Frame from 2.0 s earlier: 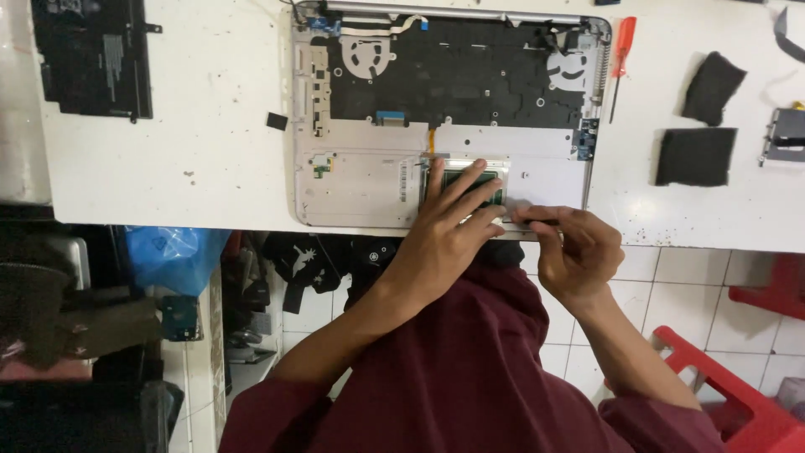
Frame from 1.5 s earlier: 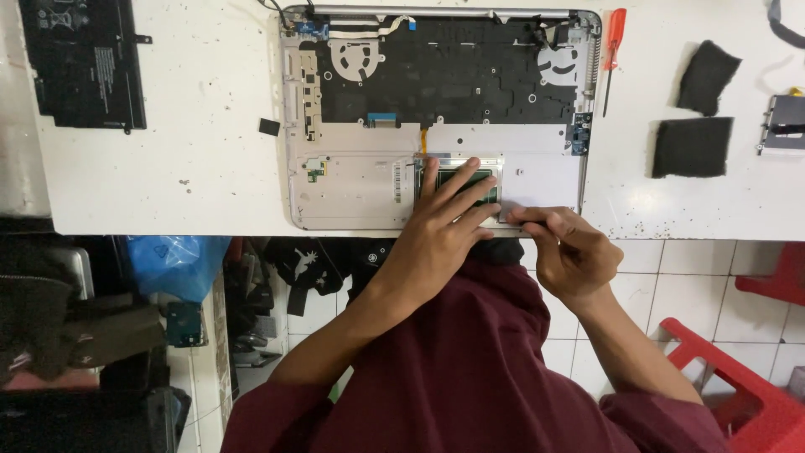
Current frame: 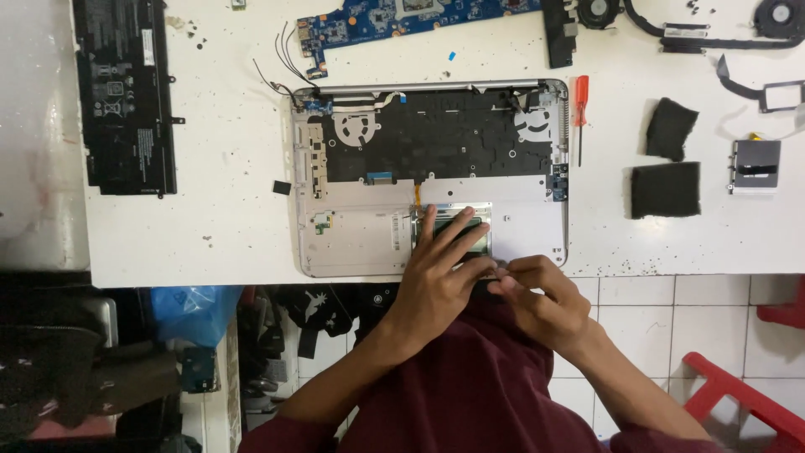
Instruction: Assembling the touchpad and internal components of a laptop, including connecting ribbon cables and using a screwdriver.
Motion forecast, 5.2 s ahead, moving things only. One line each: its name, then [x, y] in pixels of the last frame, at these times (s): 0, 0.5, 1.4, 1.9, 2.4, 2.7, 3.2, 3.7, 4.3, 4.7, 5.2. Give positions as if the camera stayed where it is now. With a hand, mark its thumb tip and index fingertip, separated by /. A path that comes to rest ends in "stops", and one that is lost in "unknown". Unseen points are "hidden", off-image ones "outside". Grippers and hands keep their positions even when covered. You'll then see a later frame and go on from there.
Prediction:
small black precision screwdriver: [503, 273] [495, 273] [499, 272] [501, 271] [515, 269] [551, 257] [535, 262] [530, 264] [449, 271] [363, 311] [374, 302]
left hand: [495, 267]/[493, 263] [491, 269]/[491, 265] [493, 268]/[490, 266] [493, 268]/[494, 266] [489, 266]/[480, 256] [479, 265]/[470, 263] [479, 262]/[477, 260] [470, 264]/[472, 260] [331, 252]/[326, 248] [195, 269]/[184, 264] [180, 248]/[176, 237]
right hand: [502, 275]/[503, 284] [487, 279]/[481, 281] [497, 286]/[489, 285] [495, 274]/[499, 285] [503, 263]/[528, 275] [559, 243]/[576, 256] [543, 250]/[557, 258] [535, 252]/[550, 260] [451, 273]/[468, 268] [366, 322]/[373, 306] [373, 307]/[379, 292]

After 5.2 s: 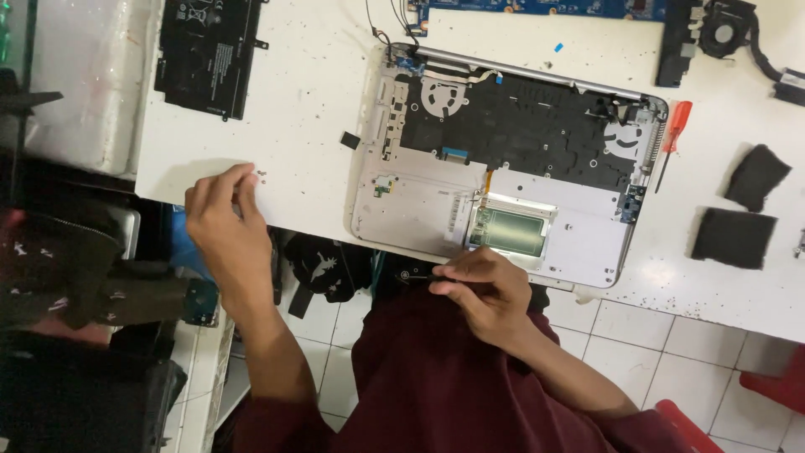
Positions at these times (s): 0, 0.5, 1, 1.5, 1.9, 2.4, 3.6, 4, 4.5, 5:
small black precision screwdriver: [439, 278] [441, 279] [456, 277] [484, 233] [505, 233] [514, 232] [527, 252] [534, 255] [540, 255] [568, 234]
tiny screw: [262, 180] [264, 179] [288, 180] [401, 209] [468, 226] [479, 227] [494, 230] [502, 236] [507, 237] hidden
left hand: [250, 177]/[250, 165] [258, 174]/[260, 168] [283, 176]/[286, 176] [392, 206]/[402, 203] [459, 223]/[466, 221] [468, 221]/[475, 219] [488, 226]/[494, 224] [496, 230]/[501, 229] [501, 234]/[505, 229] [478, 209]/[484, 203]
right hand: [436, 283]/[447, 270] [435, 285]/[446, 272] [454, 283]/[465, 269] [514, 238]/[515, 233] [543, 231]/[542, 230] [548, 233]/[548, 229] [537, 255]/[564, 264] [541, 254]/[567, 270] [547, 254]/[570, 268] [586, 234]/[605, 245]

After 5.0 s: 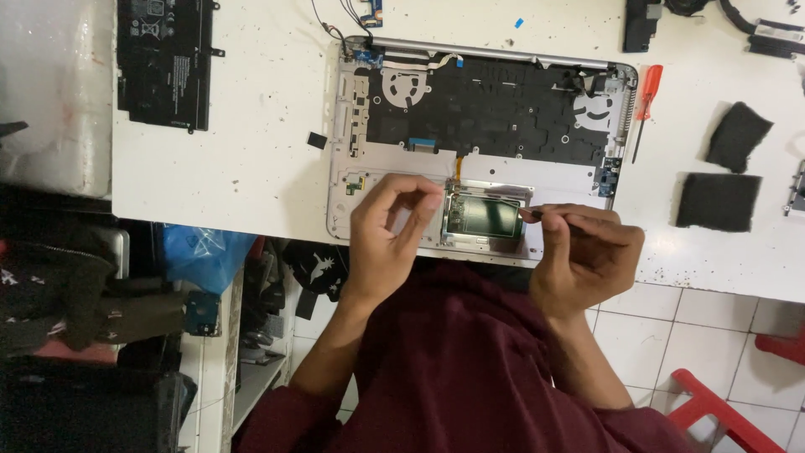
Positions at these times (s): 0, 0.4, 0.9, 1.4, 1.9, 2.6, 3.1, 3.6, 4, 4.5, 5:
small black precision screwdriver: [528, 211] [520, 221] [501, 236] [510, 253] [513, 263] [512, 264] [510, 264] [474, 251] [465, 246] stops
left hand: [434, 194]/[441, 188] [438, 246]/[438, 236] [439, 244]/[431, 247] [456, 256]/[453, 246] [470, 260]/[466, 253] [465, 247]/[467, 243] [466, 237]/[474, 238] [452, 242]/[452, 241] [442, 240]/[442, 240] [431, 239]/[439, 239] [431, 239]/[442, 239]
right hand: [546, 210]/[567, 219] [529, 218]/[552, 225] [506, 234]/[529, 233] [522, 254]/[540, 248] [534, 271]/[551, 261] [506, 270]/[534, 267] [494, 268]/[525, 268] [465, 250]/[478, 241] [464, 246]/[473, 237] [454, 244]/[465, 230] [451, 244]/[462, 230]

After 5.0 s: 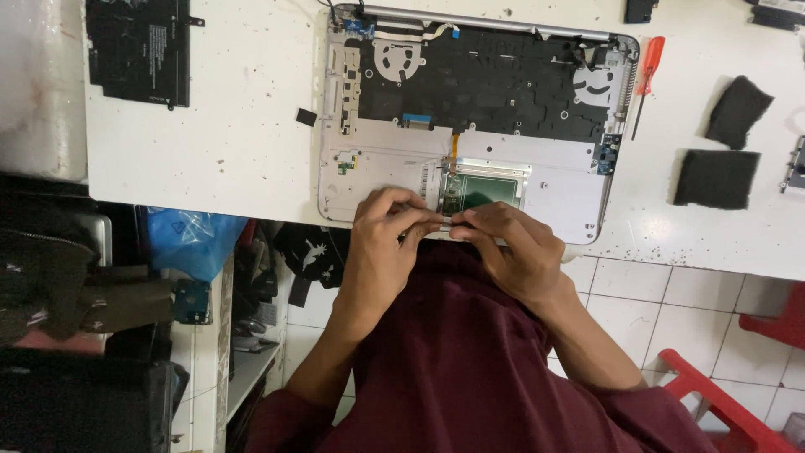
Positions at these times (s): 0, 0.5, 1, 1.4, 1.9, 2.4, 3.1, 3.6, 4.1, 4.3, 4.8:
left hand: [430, 221]/[441, 220] [436, 226]/[439, 225] [426, 219]/[436, 215] [429, 228]/[441, 224] [444, 230]/[450, 223] [446, 220]/[443, 229] [461, 232]/[464, 231] [461, 242]/[453, 228] [451, 227]/[456, 224] [460, 240]/[456, 228] [442, 223]/[451, 220]
right hand: [451, 225]/[463, 210] [457, 226]/[470, 214] [452, 221]/[453, 210] [437, 232]/[438, 232] [443, 242]/[446, 251] [433, 248]/[437, 242] [437, 244]/[452, 248] [437, 254]/[454, 244] [440, 251]/[453, 239] [443, 251]/[474, 253] [440, 247]/[445, 232]

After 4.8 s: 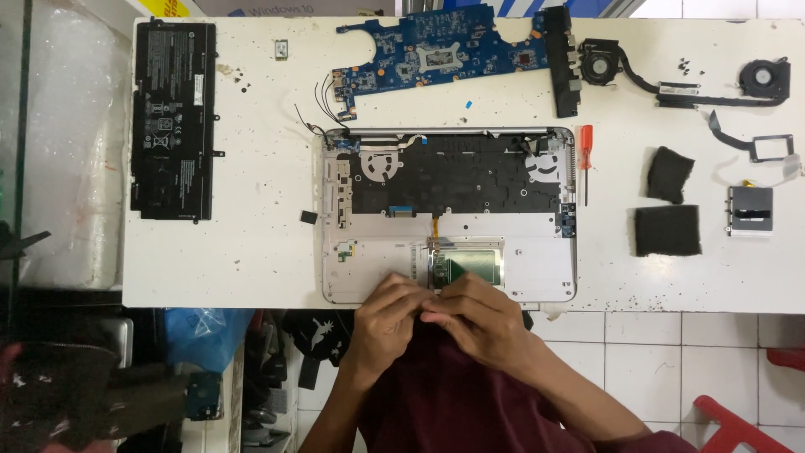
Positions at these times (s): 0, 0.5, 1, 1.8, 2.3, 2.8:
small black precision screwdriver: hidden hidden [460, 292] [531, 274] stops
left hand: [427, 296]/[433, 293] [431, 299]/[437, 300] [431, 298]/[435, 288] [442, 296]/[443, 288] [455, 294]/[451, 286] [457, 293]/[454, 291]
right hand: [424, 319]/[426, 306] [428, 317]/[438, 311] [456, 290]/[467, 289] [551, 259]/[546, 269] [549, 257]/[544, 265] [542, 260]/[539, 267]

